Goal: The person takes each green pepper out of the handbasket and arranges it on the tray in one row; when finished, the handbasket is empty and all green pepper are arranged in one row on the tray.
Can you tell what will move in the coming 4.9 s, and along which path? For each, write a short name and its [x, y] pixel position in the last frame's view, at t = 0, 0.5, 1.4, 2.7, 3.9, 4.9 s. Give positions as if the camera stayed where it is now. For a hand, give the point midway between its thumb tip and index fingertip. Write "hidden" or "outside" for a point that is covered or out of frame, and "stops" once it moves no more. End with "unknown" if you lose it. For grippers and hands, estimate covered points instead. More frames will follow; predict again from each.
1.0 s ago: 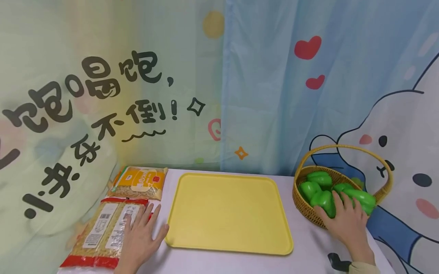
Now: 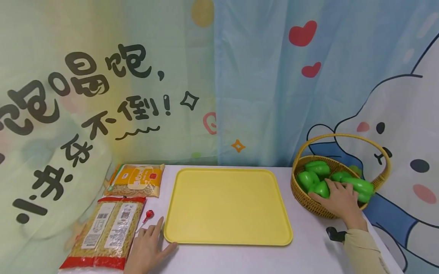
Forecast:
green bell pepper: [320, 190] [322, 184] [249, 191] [228, 216] [227, 215] [195, 196]
right hand: [321, 185] [321, 175] [252, 180] [227, 189] [227, 215] [198, 194]

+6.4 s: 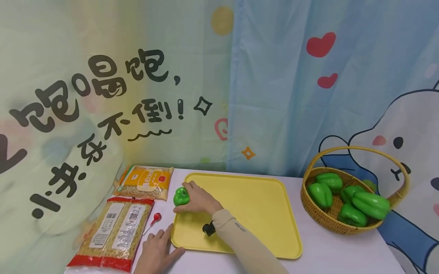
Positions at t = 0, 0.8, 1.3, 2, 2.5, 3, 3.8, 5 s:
green bell pepper: [371, 205] [371, 205] [371, 205] [372, 204] [370, 203] [376, 202] [303, 193] [222, 197]
right hand: [185, 194] [225, 190] [296, 190] [382, 202] [379, 200] [383, 199] [305, 187] [226, 195]

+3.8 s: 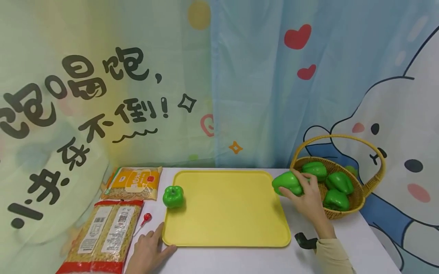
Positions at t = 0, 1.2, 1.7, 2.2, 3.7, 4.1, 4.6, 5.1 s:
green bell pepper: [288, 183] [212, 193] [195, 195] stops
right hand: [290, 178] [215, 191] [200, 193] [197, 193] [308, 168] [306, 170] [306, 173] [312, 170]

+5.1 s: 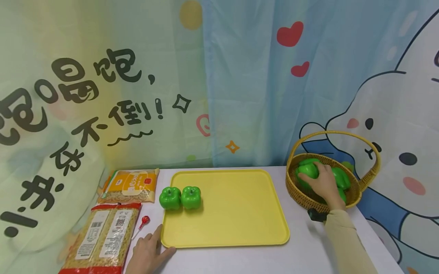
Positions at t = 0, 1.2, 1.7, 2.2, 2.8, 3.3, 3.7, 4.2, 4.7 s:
green bell pepper: [307, 174] [239, 193] [226, 195] [215, 196] stops
right hand: [309, 167] [246, 190] [233, 193] [223, 193] [220, 193] [220, 193] [219, 193] [226, 190] [263, 182]

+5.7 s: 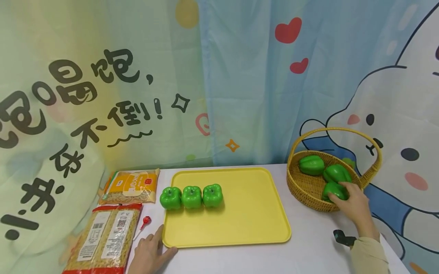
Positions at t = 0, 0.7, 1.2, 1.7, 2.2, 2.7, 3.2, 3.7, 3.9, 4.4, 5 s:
green bell pepper: [335, 192] [333, 191] [330, 182] [297, 178] [264, 185] [244, 195] [240, 193] [239, 193] [240, 193] [234, 194] [234, 194]
right hand: [336, 186] [334, 185] [337, 175] [305, 171] [270, 176] [247, 185] [243, 179] [247, 184] [245, 189] [239, 189] [239, 187]

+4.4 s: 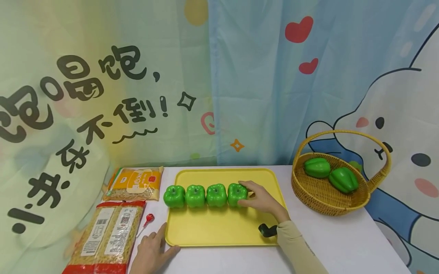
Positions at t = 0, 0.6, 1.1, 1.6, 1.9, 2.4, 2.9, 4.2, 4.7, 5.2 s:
green bell pepper: [344, 180] [344, 180] [344, 180] [344, 180] [344, 180] [344, 180] [342, 178] [337, 171] [318, 176] [282, 190]
right hand: [243, 189] [243, 188] [268, 178] [313, 167] [332, 161] [343, 160] [340, 166] [341, 166] [325, 175] [290, 189]

